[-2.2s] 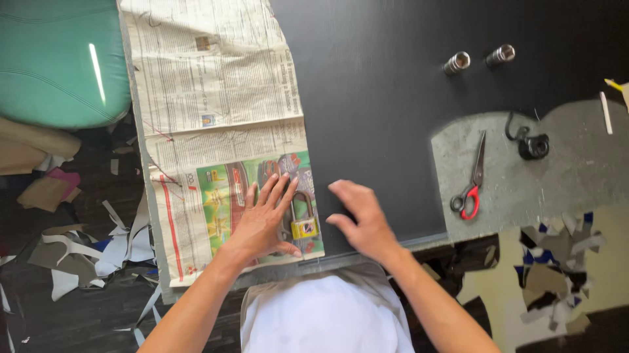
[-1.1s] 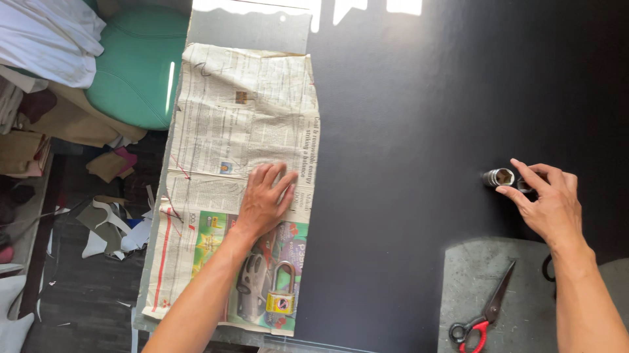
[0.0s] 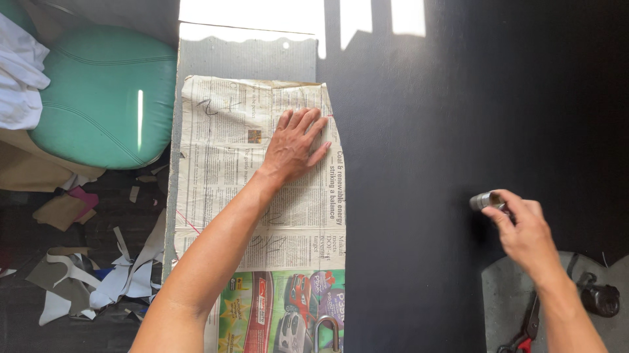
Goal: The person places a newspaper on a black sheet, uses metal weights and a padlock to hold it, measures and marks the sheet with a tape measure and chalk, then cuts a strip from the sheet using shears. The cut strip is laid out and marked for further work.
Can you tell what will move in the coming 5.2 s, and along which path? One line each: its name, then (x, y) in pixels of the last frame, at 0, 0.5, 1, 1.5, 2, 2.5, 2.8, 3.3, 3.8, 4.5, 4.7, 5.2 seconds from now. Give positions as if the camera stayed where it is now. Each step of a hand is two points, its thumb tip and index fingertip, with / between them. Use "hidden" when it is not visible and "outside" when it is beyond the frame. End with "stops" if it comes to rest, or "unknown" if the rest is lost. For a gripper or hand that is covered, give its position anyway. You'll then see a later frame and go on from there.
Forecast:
chrome metal socket weight: (485, 202) (463, 212) (459, 210) (457, 206) (361, 144) (325, 117) stops
chrome metal socket weight: hidden hidden hidden (477, 220) (370, 167) (358, 156) (350, 151) (339, 141) (323, 179) stops
left hand: (330, 145)/(326, 116) (331, 128)/(330, 95) (326, 132)/(329, 99) (328, 130)/(330, 98) (315, 114)/(332, 100) (320, 113)/(308, 65) (318, 114)/(306, 65) (319, 111)/(311, 62) (292, 139)/(289, 109) outside stops
right hand: (489, 208)/(494, 194) (459, 226)/(467, 196) (458, 225)/(455, 194) (466, 220)/(457, 197) (361, 159)/(361, 136) (328, 132)/(326, 110) (326, 131)/(322, 108) (338, 128)/(340, 107) (348, 178)/(355, 149) outside/(318, 335) stops

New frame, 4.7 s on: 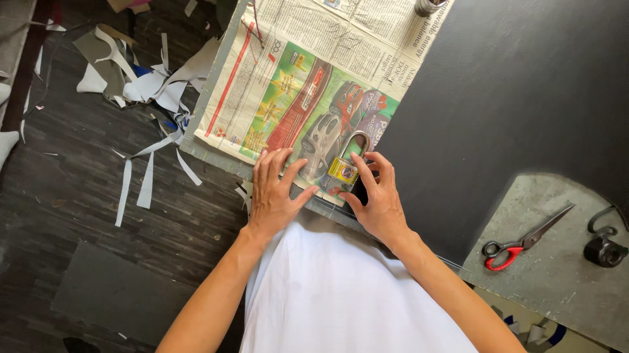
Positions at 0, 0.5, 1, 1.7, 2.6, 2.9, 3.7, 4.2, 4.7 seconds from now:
black tape measure: (604, 252) (604, 252) (604, 252) (604, 252) (604, 252) (593, 251) (415, 274) (318, 293) hidden
white chalk marking pen: hidden hidden hidden outside outside outside (440, 298) (339, 336) hidden
left hand: (316, 189)/(303, 160) (316, 190)/(305, 160) (315, 189)/(304, 160) (316, 164)/(315, 137) (448, 236)/(461, 228) (473, 247)/(487, 241) (401, 289)/(447, 254) (308, 315)/(335, 303) (221, 320)/(231, 318)
right hand: (342, 195)/(352, 155) (341, 197)/(350, 160) (344, 186)/(353, 162) (550, 224)/(560, 217) outside (564, 251)/(597, 237) (401, 265)/(406, 252) (326, 292)/(336, 286) (255, 324)/(263, 323)

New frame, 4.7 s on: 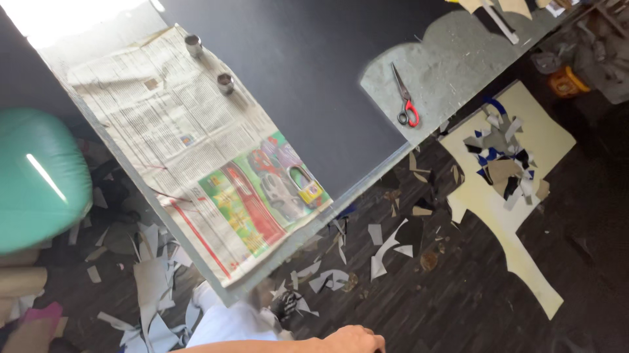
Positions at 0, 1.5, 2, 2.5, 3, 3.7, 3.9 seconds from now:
white chalk marking pen: hidden (147, 28) (149, 11) (149, 9) (147, 12) outside outside
left hand: (380, 352)/(383, 346) (107, 16)/(111, 17) outside outside/(155, 1) stops
right hand: (397, 328)/(399, 323) (179, 81)/(192, 66) (176, 68)/(196, 54) (175, 65)/(194, 55) (176, 64)/(195, 54) (162, 36)/(171, 31) (165, 39)/(175, 33)

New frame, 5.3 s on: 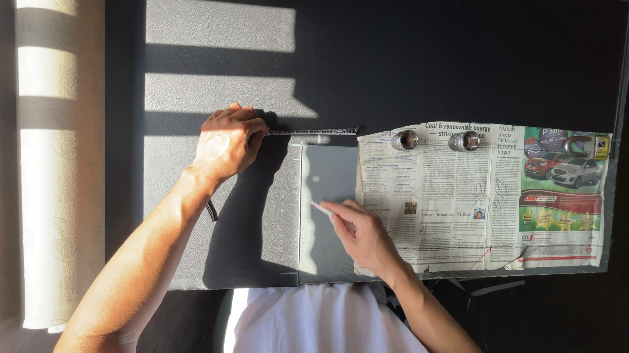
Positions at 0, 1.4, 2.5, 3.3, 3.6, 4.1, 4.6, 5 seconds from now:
black tape measure: (255, 127) (580, 292) outside (609, 45) (591, 22) outside outside outside
white chalk marking pen: (323, 210) outside outside (627, 13) outside outside outside outside
left hand: (262, 135)/(262, 132) (615, 306)/(598, 278) outside outside/(604, 28) outside/(559, 27) outside outside outside
right hand: (333, 219)/(324, 204) (616, 337)/(607, 324) outside (627, 14)/(611, 14) outside outside outside outside

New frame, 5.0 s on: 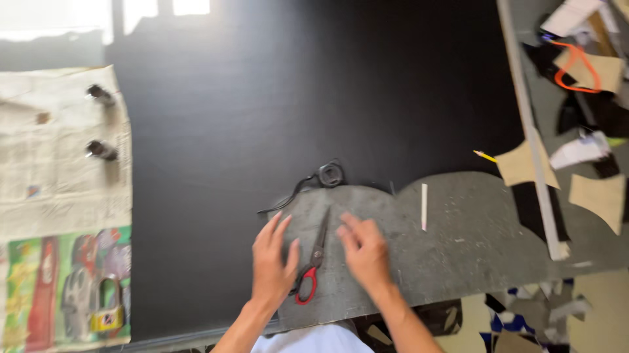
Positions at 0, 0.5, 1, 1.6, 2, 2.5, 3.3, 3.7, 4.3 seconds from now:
red and black handled shears: (316, 260) (316, 260) (316, 260) (308, 261) (323, 264) outside outside outside outside
white chalk marking pen: (424, 207) (419, 200) (407, 219) stops
left hand: (294, 244)/(285, 220) (253, 263)/(253, 248) (206, 302)/(205, 288) (116, 311)/(108, 285) (124, 336)/(130, 286) (127, 340)/(139, 290) stops
right hand: (346, 231)/(350, 217) (413, 200)/(423, 186) (324, 257)/(327, 241) (298, 282)/(303, 267) (322, 288)/(323, 278) outside outside outside outside

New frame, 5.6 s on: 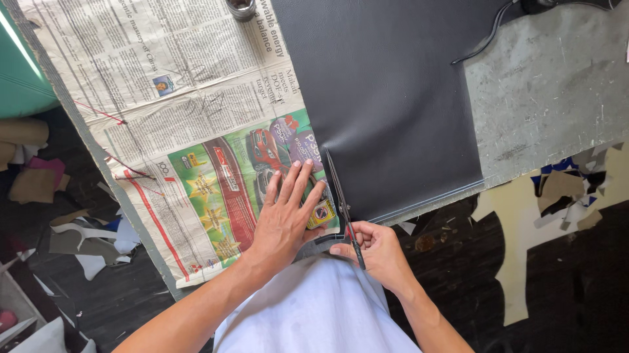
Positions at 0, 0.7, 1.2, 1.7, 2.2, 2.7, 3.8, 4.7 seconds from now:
red and black handled shears: (344, 209) (336, 182) (331, 159) (326, 137) (317, 106) (307, 77) (308, 84) (294, 32)
left hand: (324, 231)/(322, 179) (322, 233)/(321, 179) (324, 232)/(317, 174) (324, 237)/(316, 180) (323, 238)/(317, 178) (305, 218)/(306, 160) outside outside
right hand: (331, 249)/(336, 237) (324, 225)/(333, 216) (319, 201)/(325, 191) (314, 178)/(321, 171) (305, 146)/(313, 142) (296, 118)/(304, 116) (295, 125)/(304, 121) (280, 73)/(289, 74)

